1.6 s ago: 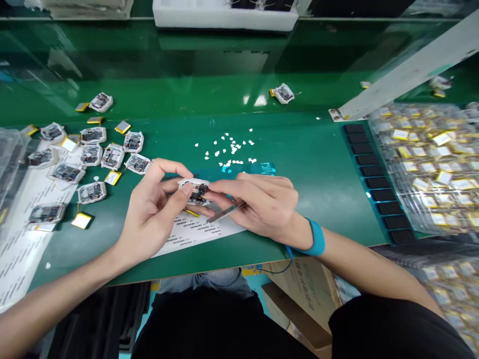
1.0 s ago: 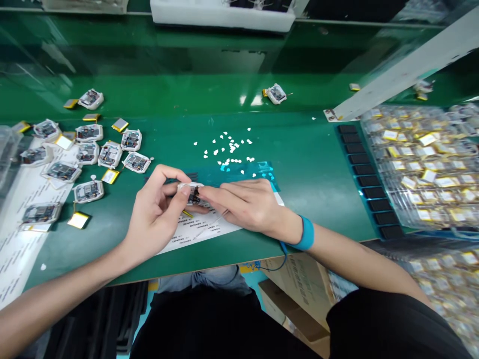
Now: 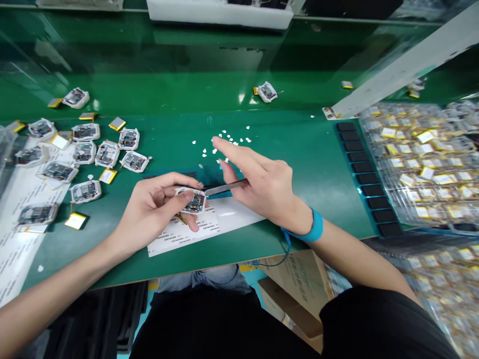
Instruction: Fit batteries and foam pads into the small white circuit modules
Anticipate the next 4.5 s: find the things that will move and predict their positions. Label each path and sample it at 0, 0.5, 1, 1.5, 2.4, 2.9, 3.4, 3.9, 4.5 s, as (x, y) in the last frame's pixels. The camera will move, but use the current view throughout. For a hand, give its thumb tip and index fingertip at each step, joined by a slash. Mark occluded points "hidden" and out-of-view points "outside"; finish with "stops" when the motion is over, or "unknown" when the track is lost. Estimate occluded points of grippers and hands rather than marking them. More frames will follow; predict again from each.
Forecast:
white circuit module with wired battery: (191, 200) (191, 198) (193, 201) (197, 204) (201, 215) (198, 204) (206, 208) stops
metal tweezers: (227, 186) (215, 225) (224, 223) (229, 190) (232, 173) (267, 141) (256, 169) (251, 170) (248, 170)
small white sticker label: hidden hidden hidden hidden hidden (216, 178) (203, 204) (199, 205) (199, 207)
left hand: (199, 190)/(203, 191) (201, 193)/(190, 189) (198, 199)/(190, 200) (202, 204)/(191, 205) (199, 216)/(209, 217) (203, 205)/(212, 198) (210, 225)/(224, 193) (209, 223)/(225, 197) (210, 222)/(224, 202)
right hand: (232, 166)/(209, 150) (218, 189)/(201, 186) (212, 194)/(197, 190) (200, 191)/(205, 194) (209, 182)/(220, 204) (250, 129)/(245, 155) (232, 165)/(228, 194) (228, 167)/(225, 192) (226, 167)/(223, 191)

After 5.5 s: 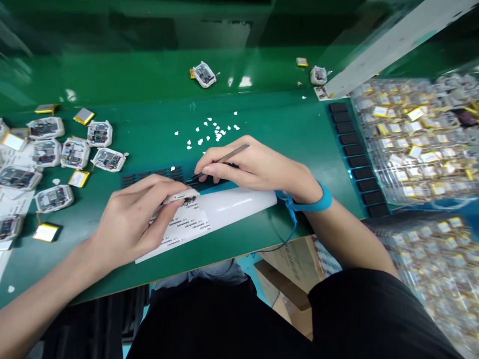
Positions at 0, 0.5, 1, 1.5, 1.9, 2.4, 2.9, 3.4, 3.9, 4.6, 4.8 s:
white circuit module with wired battery: (182, 197) (187, 204) (160, 185) (125, 159) (127, 166) (133, 176) (141, 179) (140, 172) (130, 135) (38, 83) (38, 83)
white circuit module with wired battery: (204, 75) (204, 75) (204, 75) (204, 75) (204, 75) (204, 75) (204, 75) (204, 75) (204, 75) (153, 77) (156, 81)
metal tweezers: (223, 160) (210, 177) (239, 177) (233, 193) (216, 216) (210, 229) (209, 239) (220, 228) (220, 205) (208, 207) (208, 222)
thin black foam strip: hidden (197, 185) (188, 152) (171, 152) (161, 175) (160, 184) (161, 191) (160, 185) hidden hidden hidden
left hand: (184, 207)/(193, 191) (182, 202)/(196, 196) (180, 211)/(197, 210) (133, 156)/(144, 161) (150, 168)/(138, 179) (159, 175)/(139, 182) (162, 176)/(143, 190) (158, 172)/(149, 159) (136, 139)/(120, 107) (157, 78)/(146, 77) (157, 86)/(147, 77)
right hand: (203, 171)/(205, 186) (208, 183)/(199, 185) (214, 171)/(202, 164) (206, 183)/(190, 171) (194, 208)/(180, 199) (186, 213)/(175, 205) (184, 224)/(175, 215) (190, 216)/(176, 210) (193, 198)/(186, 189) (185, 208)/(180, 196) (186, 219)/(181, 209)

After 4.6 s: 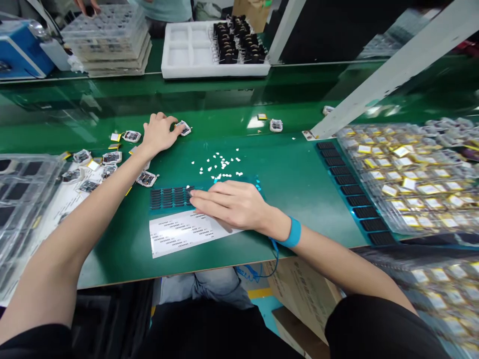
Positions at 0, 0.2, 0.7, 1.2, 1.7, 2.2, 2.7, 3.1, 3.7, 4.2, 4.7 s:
white circuit module with wired battery: (183, 128) (185, 130) (191, 194) (188, 200) (187, 199) (188, 205) (188, 208) (189, 206) (183, 195) (187, 200) (187, 202)
metal tweezers: (213, 212) (212, 222) (219, 210) (212, 211) (216, 219) (220, 217) (212, 207) (219, 215) (218, 187) (213, 218) (208, 222)
left hand: (186, 128)/(179, 128) (185, 133)/(180, 128) (197, 197)/(196, 185) (191, 199)/(193, 193) (187, 195)/(194, 189) (193, 201)/(197, 203) (197, 201)/(197, 205) (196, 199)/(197, 201) (188, 195)/(187, 189) (194, 202)/(185, 196) (193, 201)/(183, 204)
right hand: (196, 211)/(194, 202) (196, 219)/(194, 211) (202, 197)/(195, 184) (198, 199)/(199, 194) (204, 200)/(194, 198) (200, 203)/(200, 203) (199, 201)/(201, 200) (215, 194)/(198, 196) (218, 175)/(204, 164) (211, 195)/(199, 194) (210, 200)/(195, 194)

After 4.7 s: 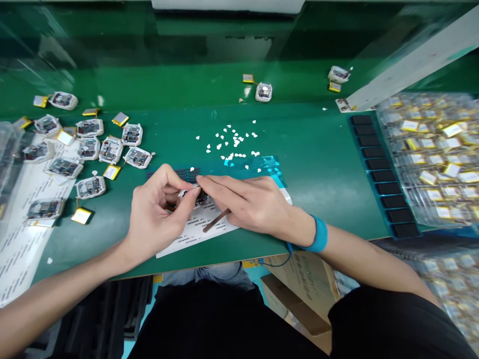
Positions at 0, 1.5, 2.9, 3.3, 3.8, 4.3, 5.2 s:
white circuit module with wired battery: (194, 195) (197, 196) (207, 214) (195, 203) (206, 204) stops
metal tweezers: (219, 217) (240, 179) (233, 173) (266, 157) (255, 167) stops
small white sticker label: hidden hidden hidden (217, 202) (200, 200) stops
left hand: (200, 191)/(186, 195) (205, 198)/(202, 190) (205, 213)/(204, 217) (202, 201)/(215, 202) (206, 213)/(222, 191) (204, 214)/(223, 197) (207, 210)/(220, 200)
right hand: (223, 189)/(201, 180) (206, 188)/(199, 186) (213, 176)/(224, 197) (252, 149)/(244, 170) (233, 164)/(228, 187) (231, 167)/(227, 188) (225, 175)/(223, 198)

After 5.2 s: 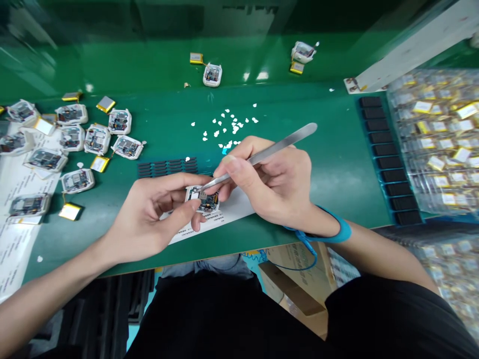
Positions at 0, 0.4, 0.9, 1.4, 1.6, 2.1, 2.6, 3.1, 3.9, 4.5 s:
white circuit module with wired battery: (203, 199) (188, 182) (192, 178) (198, 184) (198, 185) (207, 196) (208, 202) (162, 141) (164, 157) (165, 161)
metal tweezers: (259, 157) (262, 143) (234, 157) (237, 156) (236, 158) (234, 159) (252, 170) (270, 193) (224, 221) (223, 228)
thin black foam strip: hidden hidden hidden hidden hidden (212, 175) (206, 147) (199, 133) (175, 170) (175, 178)
left hand: (204, 203)/(217, 192) (191, 184)/(198, 168) (189, 177)/(195, 174) (191, 187)/(202, 183) (191, 188)/(202, 185) (197, 197)/(210, 196) (202, 200)/(210, 201) (165, 145)/(173, 155) (173, 160)/(155, 173) (176, 163)/(156, 179)
right hand: (221, 162)/(220, 189) (266, 118)/(232, 160) (221, 156)/(223, 170) (220, 160)/(223, 175) (220, 164)/(220, 176) (216, 169)/(220, 173) (224, 165)/(219, 164) (233, 170)/(225, 159) (203, 208)/(191, 195) (192, 217)/(187, 202)

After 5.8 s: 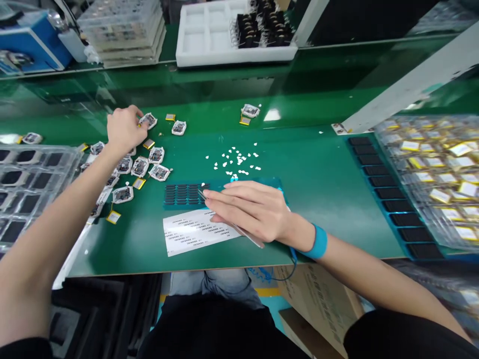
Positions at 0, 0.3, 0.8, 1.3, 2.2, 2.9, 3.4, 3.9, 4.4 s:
white circuit module with wired battery: (179, 128) (180, 126) (198, 164) (202, 193) (199, 203) (200, 197) (204, 204) (204, 209) (204, 208)
metal tweezers: (234, 221) (234, 223) (241, 219) (235, 211) (238, 212) (224, 205) (218, 223) (228, 210) (240, 169)
left hand: (160, 120)/(146, 119) (183, 128)/(180, 123) (205, 161)/(203, 154) (208, 192)/(214, 184) (212, 198)/(210, 201) (207, 192)/(210, 183) (212, 203)/(204, 198) (205, 208)/(205, 205) (215, 210)/(211, 206)
right hand: (210, 217)/(207, 204) (211, 219)/(208, 207) (232, 200)/(217, 192) (217, 195)/(218, 193) (215, 195)/(214, 194) (229, 185)/(210, 181) (224, 198)/(213, 196) (207, 205)/(209, 205) (226, 175)/(223, 204)

